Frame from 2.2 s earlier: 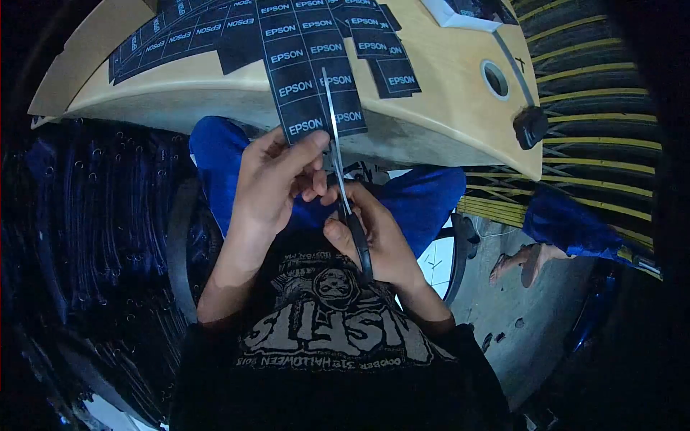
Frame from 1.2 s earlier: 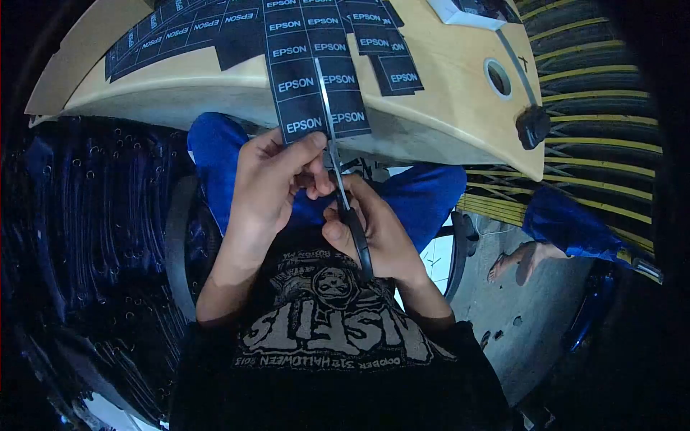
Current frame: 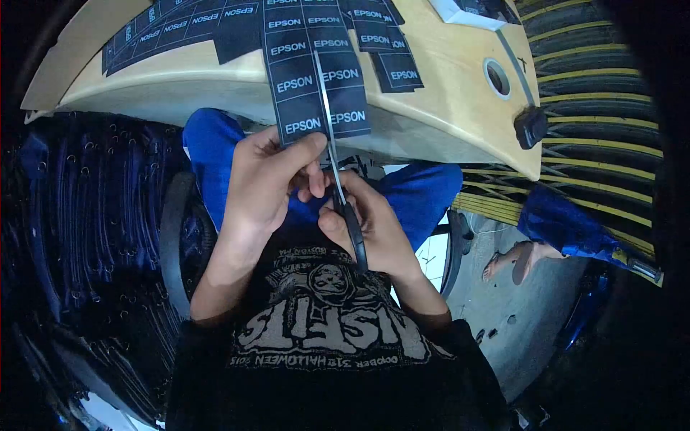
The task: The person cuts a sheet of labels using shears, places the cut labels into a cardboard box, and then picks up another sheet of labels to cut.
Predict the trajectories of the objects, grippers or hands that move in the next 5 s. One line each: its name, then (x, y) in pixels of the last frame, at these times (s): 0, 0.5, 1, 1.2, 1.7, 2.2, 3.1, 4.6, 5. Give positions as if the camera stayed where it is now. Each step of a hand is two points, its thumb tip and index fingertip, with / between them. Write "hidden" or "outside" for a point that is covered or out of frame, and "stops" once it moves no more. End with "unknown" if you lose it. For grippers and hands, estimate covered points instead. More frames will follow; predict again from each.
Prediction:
black-handled shears: (336, 178) (337, 181) (336, 180) (333, 180) (331, 178) (332, 178) (326, 177) (316, 171) (315, 170)
black EPSON label strip: (289, 54) (283, 61) (282, 65) (280, 65) (278, 68) (280, 71) (276, 80) (277, 91) (274, 95)
black EPSON label strip: (332, 51) (326, 54) (326, 58) (324, 59) (322, 61) (323, 65) (320, 72) (322, 79) (320, 81)
left hand: (318, 138)/(318, 148) (315, 143)/(318, 152) (316, 149)/(317, 159) (312, 148)/(313, 158) (312, 152)/(313, 162) (313, 158)/(313, 168) (308, 168)/(309, 177) (305, 182)/(310, 179) (306, 185)/(311, 180)
right hand: (314, 224)/(319, 191) (316, 230)/(317, 191) (318, 229)/(319, 192) (313, 232)/(316, 188) (308, 232)/(312, 188) (308, 227)/(312, 188) (302, 225)/(300, 188) (291, 212)/(295, 183) (291, 208)/(297, 180)

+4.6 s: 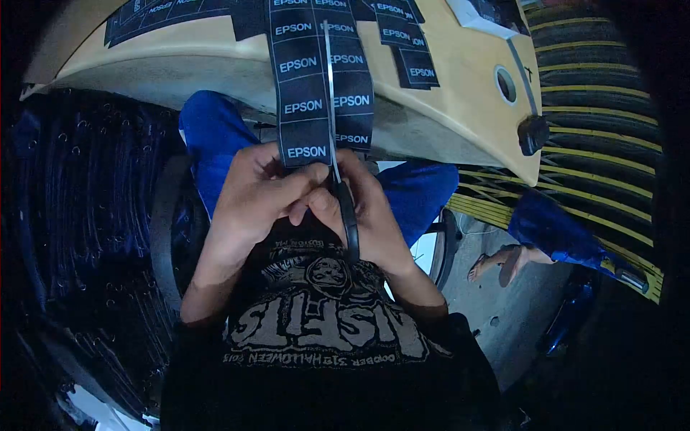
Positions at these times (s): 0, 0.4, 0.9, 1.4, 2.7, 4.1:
black EPSON label strip: (299, 73) (295, 77) (298, 84) (297, 88) (297, 105) (297, 114)
black EPSON label strip: (347, 67) (344, 68) (346, 73) (345, 73) (342, 87) (344, 90)
left hand: (320, 171)/(325, 168) (321, 174)/(325, 169) (321, 188)/(322, 181) (323, 193)/(319, 187) (317, 111)/(313, 90) (323, 125)/(308, 85)
right hand: (308, 200)/(308, 171) (307, 196)/(311, 168) (309, 196)/(312, 162) (308, 194)/(310, 156) (314, 212)/(317, 170) (309, 203)/(313, 164)

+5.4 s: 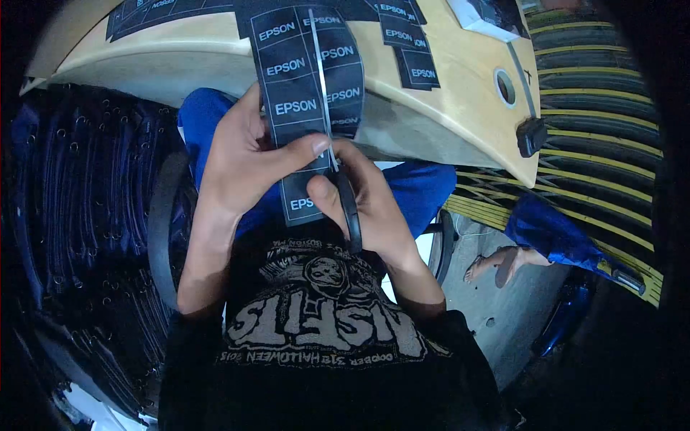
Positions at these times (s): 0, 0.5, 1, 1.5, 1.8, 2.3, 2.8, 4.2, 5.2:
black-handled shears: (329, 145) (327, 143) (334, 141) (341, 134) (342, 135) (342, 132) (339, 128) (334, 118) (347, 128)
black EPSON label strip: (343, 86) (337, 86) (351, 77) (357, 79) (358, 79) (359, 78) (355, 71) (354, 63) (372, 46)
left hand: (322, 142)/(312, 88) (322, 147)/(308, 96) (299, 80)/(306, 87) (312, 84)/(314, 87) (314, 89)/(316, 91) (312, 96)/(315, 96) (307, 99)/(311, 99) (308, 108)/(311, 105) (315, 64)/(320, 61)
right hand: (304, 191)/(310, 155) (301, 189)/(308, 150) (305, 188)/(313, 148) (307, 185)/(314, 146) (310, 187)/(314, 148) (313, 184)/(317, 142) (309, 178)/(313, 138) (302, 166)/(308, 121) (313, 193)/(320, 124)

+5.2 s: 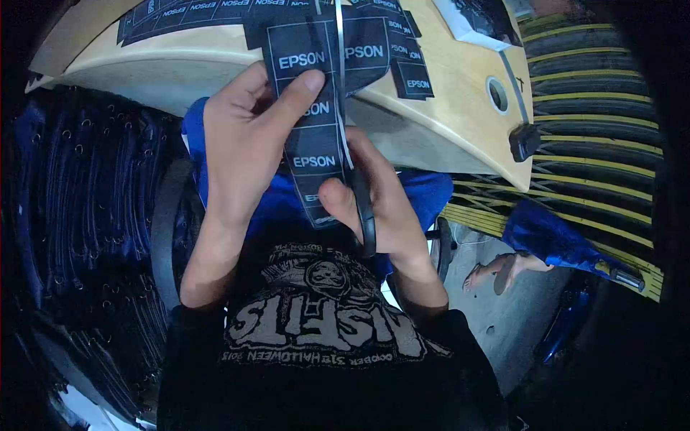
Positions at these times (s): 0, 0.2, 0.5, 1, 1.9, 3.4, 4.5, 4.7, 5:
black-handled shears: (343, 135) (339, 135) (335, 135) (335, 129) (339, 127) (341, 122) (351, 105) (357, 91) (351, 88)
black EPSON label strip: (309, 131) (306, 134) (302, 132) (301, 132) (302, 135) (303, 135) (308, 131) (310, 111) (301, 120)
black EPSON label strip: (365, 59) (363, 62) (351, 56) (350, 56) (352, 60) (358, 52) (369, 45) (378, 36) (370, 37)
left hand: (314, 76)/(319, 74) (309, 80)/(314, 73) (301, 78)/(304, 72) (301, 80)/(307, 72) (308, 87)/(313, 78) (316, 67)/(318, 63) (328, 58)/(323, 67) (336, 40)/(330, 52) (332, 47)/(328, 50)
right hand: (312, 193)/(319, 132) (310, 205)/(315, 136) (301, 203)/(311, 140) (301, 191)/(311, 132) (312, 187)/(315, 138) (307, 182)/(319, 125) (320, 153)/(323, 109) (322, 143)/(326, 103) (312, 141)/(322, 101)

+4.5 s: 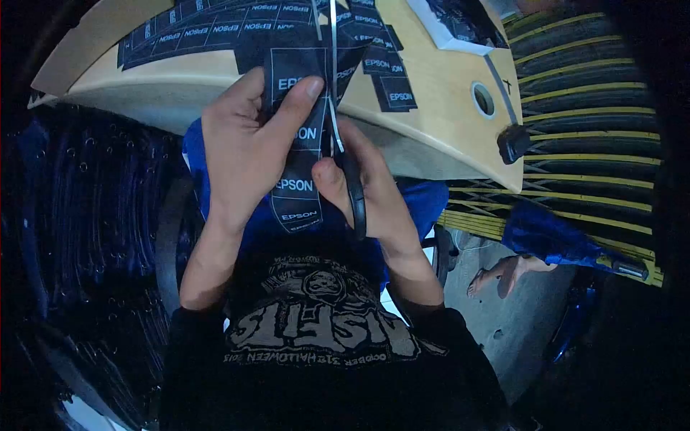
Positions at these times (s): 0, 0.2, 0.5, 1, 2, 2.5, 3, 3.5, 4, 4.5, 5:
black-handled shears: (335, 123) (339, 110) (334, 108) (340, 79) (337, 53) (326, 36) outside (439, 42) (549, 162) (517, 240) (454, 290)
black EPSON label strip: (298, 149) (296, 132) (290, 140) (289, 112) (282, 93) (269, 86) (272, 76) (276, 54) (294, 45) (323, 40) (323, 40)
black EPSON label strip: (348, 67) (355, 58) (348, 60) (353, 44) (356, 30) (342, 16) hidden hidden hidden hidden hidden
left hand: (312, 82)/(308, 90) (317, 66)/(313, 76) (313, 73)/(311, 74) (318, 50)/(317, 54) (315, 29)/(316, 29) (297, 26)/(296, 27) (290, 5)/(291, 11) (275, 3)/outside (294, 75)/(286, 49) (338, 106)/(338, 83) (296, 196)/(291, 192)
right hand: (308, 169)/(311, 128) (309, 160)/(313, 122) (300, 158)/(310, 121) (308, 125)/(312, 101) (307, 83)/(304, 73) (295, 64)/(295, 60) outside/(309, 8) (447, 27)/(413, 17) (534, 151)/(528, 140) (504, 234)/(506, 231) (448, 285)/(449, 288)

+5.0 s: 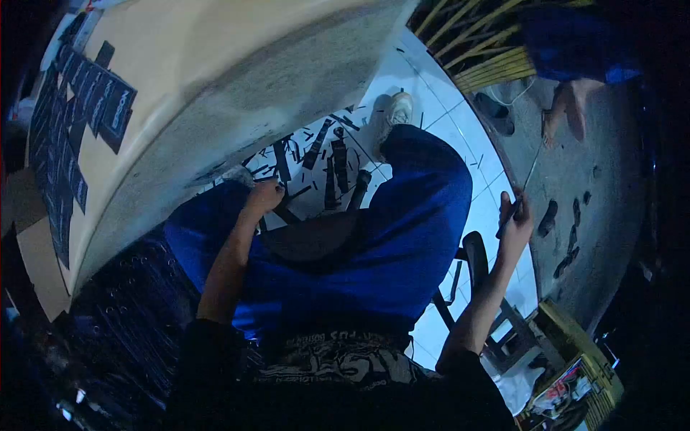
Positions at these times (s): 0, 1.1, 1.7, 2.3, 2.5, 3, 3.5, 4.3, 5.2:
black-handled shears: (521, 194) (531, 250) (536, 263) (529, 220) (521, 208) (512, 201) (492, 194) (499, 129) (492, 119)
black EPSON label strip: hidden (276, 163) (271, 166) (306, 176) (328, 187) (121, 332) hidden hidden (22, 176)
left hand: (279, 191)/(274, 190) (284, 188)/(282, 182) (276, 174)/(266, 175) (305, 186)/(305, 172) (329, 195)/(340, 177) (169, 361)/(91, 317) unknown
right hand: (508, 193)/(513, 191) (511, 268)/(520, 254) (513, 278)/(522, 264) (517, 226)/(516, 220) (513, 207)/(509, 206) (503, 188)/(503, 185) (489, 184)/(487, 188) (489, 122)/(483, 128) (478, 117)/(472, 117)

